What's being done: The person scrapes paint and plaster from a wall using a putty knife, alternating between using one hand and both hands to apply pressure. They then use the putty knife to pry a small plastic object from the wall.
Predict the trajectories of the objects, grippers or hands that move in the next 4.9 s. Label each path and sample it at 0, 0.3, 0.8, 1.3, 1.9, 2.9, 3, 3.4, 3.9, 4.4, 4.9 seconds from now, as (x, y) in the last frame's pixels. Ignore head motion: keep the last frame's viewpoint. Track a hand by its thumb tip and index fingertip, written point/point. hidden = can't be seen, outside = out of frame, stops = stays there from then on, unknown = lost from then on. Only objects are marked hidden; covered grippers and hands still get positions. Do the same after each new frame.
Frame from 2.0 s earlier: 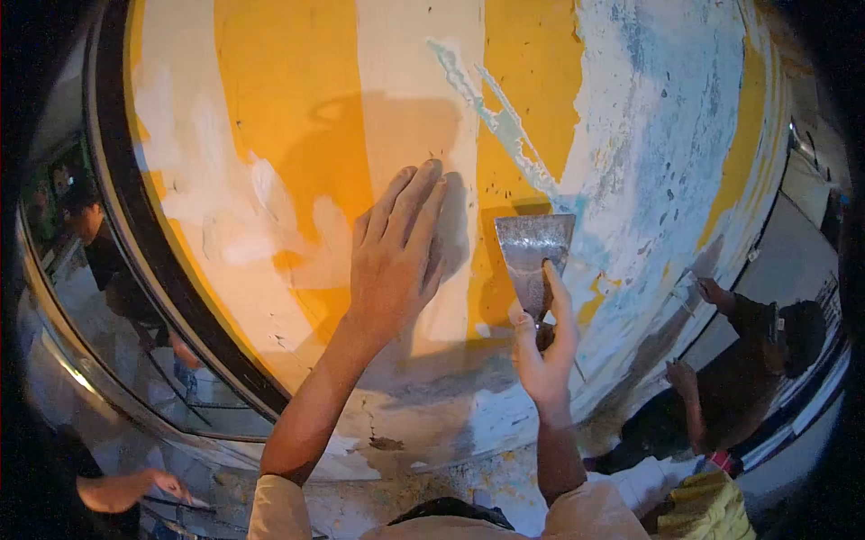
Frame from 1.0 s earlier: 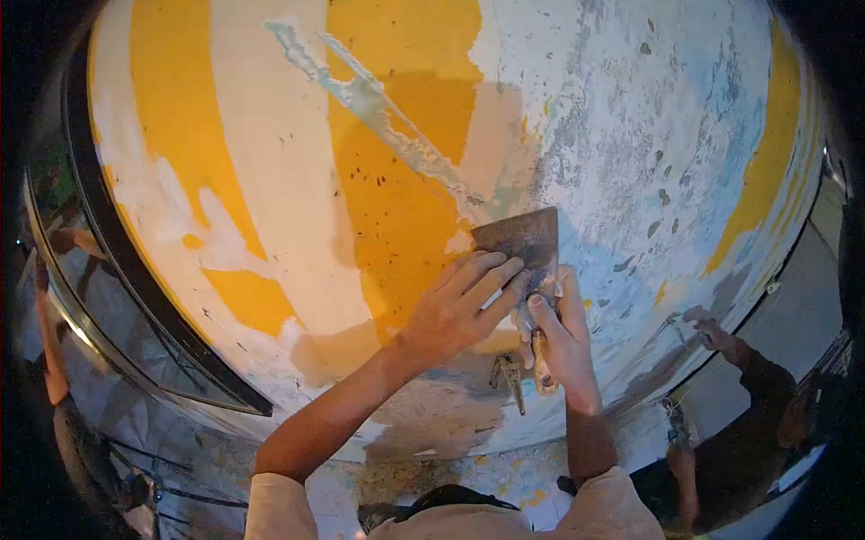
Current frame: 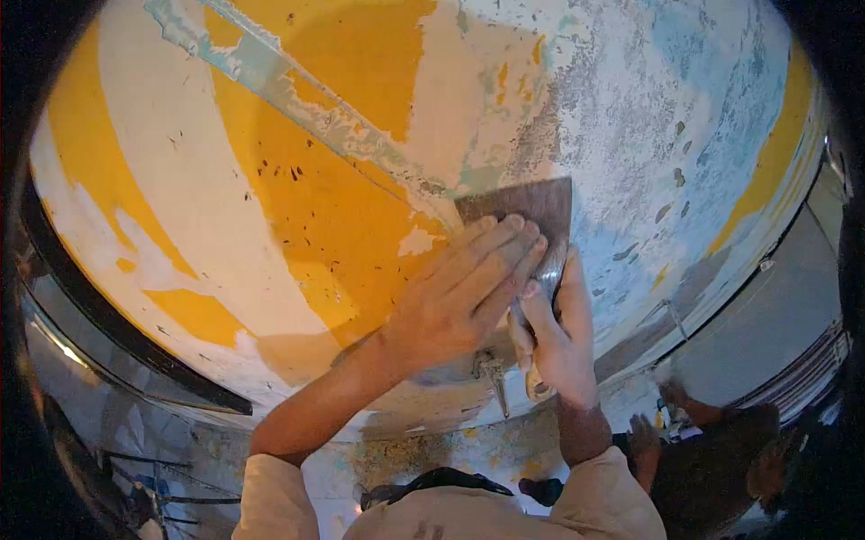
wide putty knife with wooden handle: (541, 251) (546, 269) (537, 252) (527, 275) (528, 276) (546, 230) (563, 180) (558, 233) (574, 172) (585, 194) (591, 190)
left hand: (510, 304)/(539, 256) (514, 313)/(541, 268) (506, 283)/(534, 233) (494, 305)/(519, 258) (501, 304)/(529, 253) (511, 256)/(556, 204) (527, 214)/(574, 156) (526, 251)/(565, 199) (551, 187)/(594, 133) (557, 218)/(595, 171) (562, 205)/(599, 157)
right hand: (528, 284)/(531, 253) (536, 304)/(537, 278) (519, 274)/(527, 232) (521, 300)/(534, 255) (518, 292)/(527, 256) (536, 234)/(539, 205) (544, 201)/(544, 172) (540, 241)/(550, 189) (551, 177)/(551, 142) (576, 203)/(581, 156) (579, 198)/(585, 151)

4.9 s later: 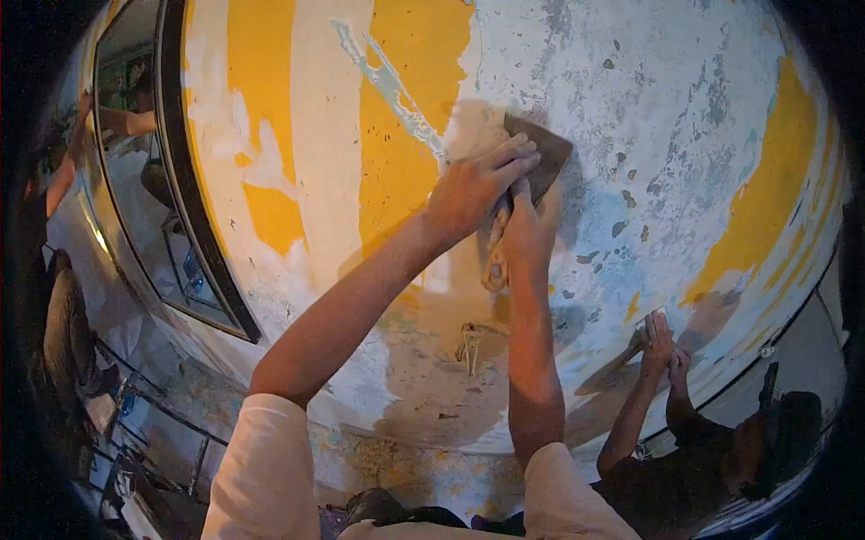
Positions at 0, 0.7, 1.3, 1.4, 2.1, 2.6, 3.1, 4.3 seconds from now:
wide putty knife with wooden handle: (531, 175) (537, 164) (525, 168) (519, 195) (511, 202) (477, 281) (516, 217) (520, 163)
left hand: (513, 180)/(535, 157) (517, 171)/(540, 150) (511, 169)/(528, 146) (503, 195)/(522, 173) (485, 210)/(511, 177) (471, 235)/(477, 235) (488, 229)/(517, 190) (509, 160)/(527, 130)
right hand: (519, 174)/(537, 159) (524, 172)/(536, 160) (515, 176)/(532, 157) (511, 192)/(531, 172) (500, 213)/(525, 188) (479, 302)/(503, 269) (512, 223)/(518, 204) (511, 168)/(538, 156)

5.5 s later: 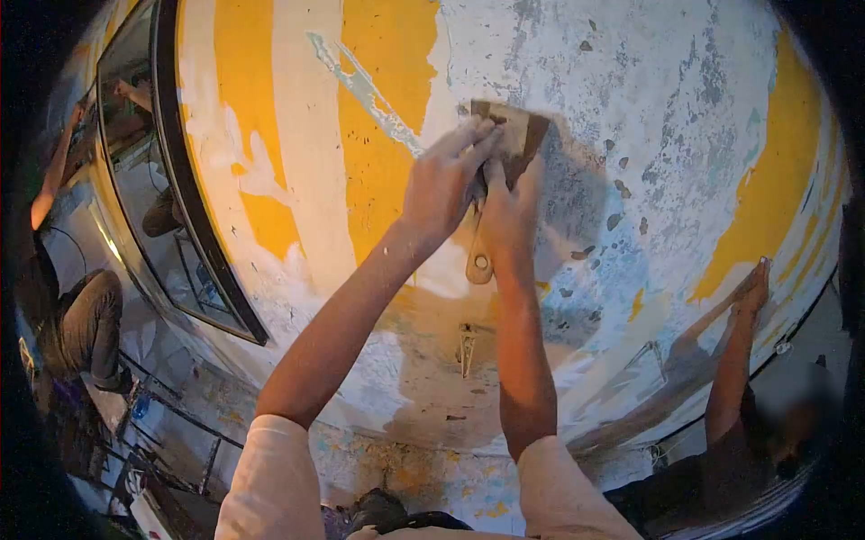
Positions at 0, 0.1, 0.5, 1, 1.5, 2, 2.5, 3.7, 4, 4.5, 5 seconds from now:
wide putty knife with wooden handle: (501, 159) (502, 191) (512, 140) (537, 144) (564, 71) (579, 26) outside (679, 89) (687, 79) (678, 59) (677, 85)
left hand: (481, 169)/(501, 132) (479, 188)/(499, 154) (491, 143)/(508, 110) (515, 143)/(533, 115) (540, 60)/(558, 38) (565, 17)/outside outside (665, 81)/(679, 63) (666, 69)/(675, 57) (657, 47)/(663, 38) (658, 81)/(657, 69)
right hand: (496, 161)/(524, 141) (494, 189)/(519, 166) (502, 140)/(520, 127) (524, 138)/(542, 123) (552, 56)/(556, 55) (574, 12)/(565, 22) outside (678, 79)/(671, 103) (687, 73)/(687, 92) (678, 51)/(678, 70) (677, 75)/(666, 71)

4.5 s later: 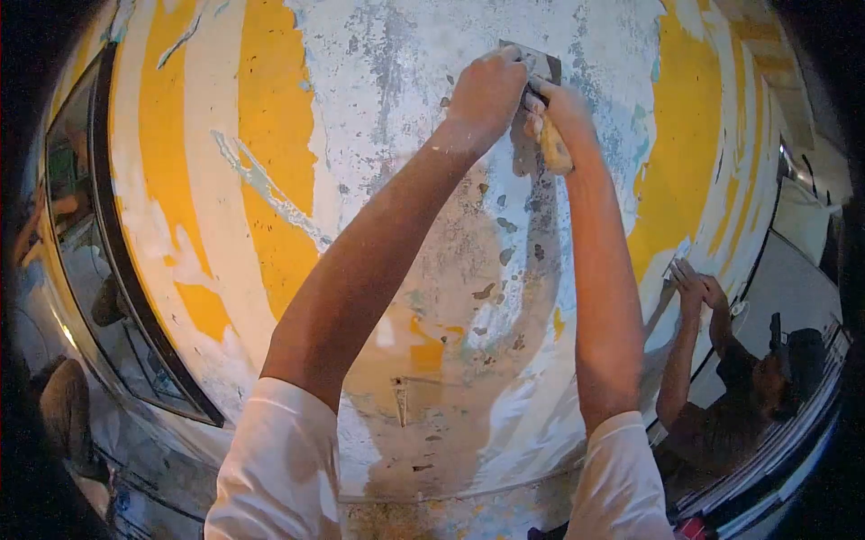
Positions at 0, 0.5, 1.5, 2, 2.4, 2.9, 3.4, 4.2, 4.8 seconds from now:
wide putty knife with wooden handle: (535, 88) (539, 113) outside (370, 40) (338, 1) (355, 45) (342, 19) (329, 84) (338, 5)
left hand: (513, 83)/(520, 71) (517, 116)/(517, 104) outside (343, 47)/(348, 39) outside (336, 43)/(343, 30) (320, 10)/(325, 3) (307, 89)/(311, 71) outside
right hand: (535, 80)/(534, 99) (538, 103)/(529, 102) outside (361, 26)/(368, 34) outside (352, 36)/(356, 44) outside/(332, 11) (320, 83)/(332, 82) outside/(314, 4)

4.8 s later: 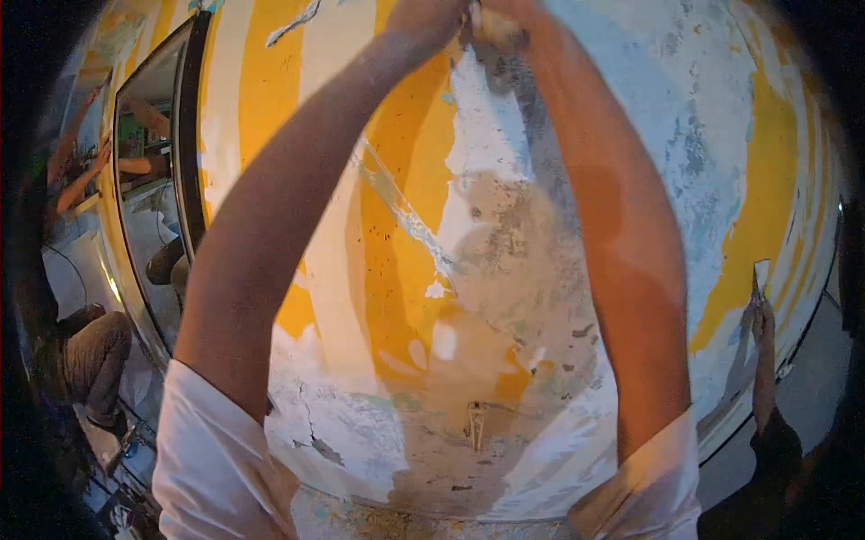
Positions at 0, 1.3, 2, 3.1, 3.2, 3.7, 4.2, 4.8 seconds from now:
wide putty knife with wooden handle: (487, 22) hidden (523, 41) (485, 417) (506, 420) (471, 520) (491, 452) (541, 441)
left hand: outside outside (495, 32)/(506, 15) (334, 525)/(328, 519) (344, 536)/(338, 531) outside (435, 461)/(446, 469) (478, 428)/(466, 414)
right hand: outside/(467, 15) outside (497, 38)/(502, 39) (488, 435)/(468, 383) (526, 432)/(516, 392) (478, 528)/(486, 497) (489, 466)/(492, 444) (529, 451)/(548, 434)

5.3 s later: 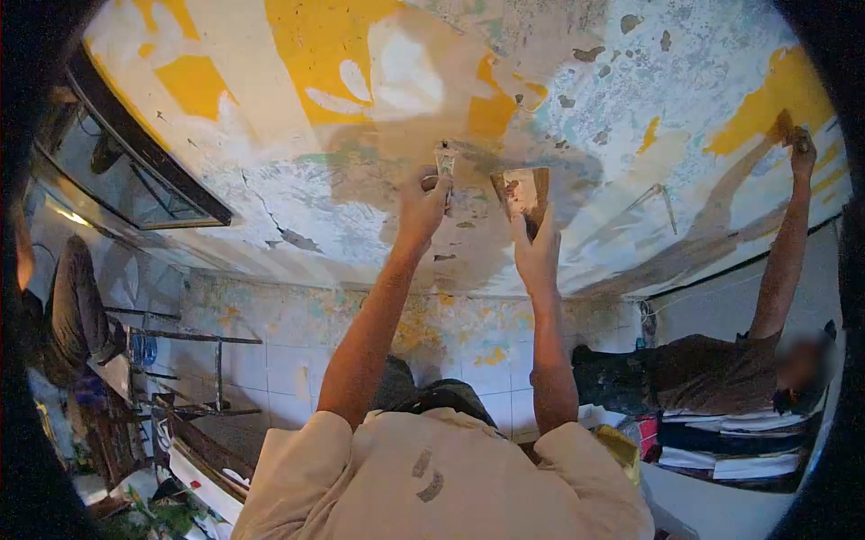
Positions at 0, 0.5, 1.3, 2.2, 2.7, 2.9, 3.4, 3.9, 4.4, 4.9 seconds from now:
wide putty knife with wooden handle: (526, 209) (571, 147) (559, 114) (537, 168) (546, 153) (544, 151) (548, 147) (552, 145) (552, 129) (562, 109)
left hand: (450, 173)/(451, 175) (451, 170)/(451, 184) (448, 170)/(451, 189) (513, 155)/(514, 161) (527, 136)/(529, 151) (528, 135)/(531, 152) (531, 130)/(534, 140) (534, 124)/(536, 138) (537, 114)/(541, 133) (547, 96)/(554, 121)
right hand: (524, 214)/(549, 200) (558, 151)/(579, 148) (551, 109)/(576, 108) unknown

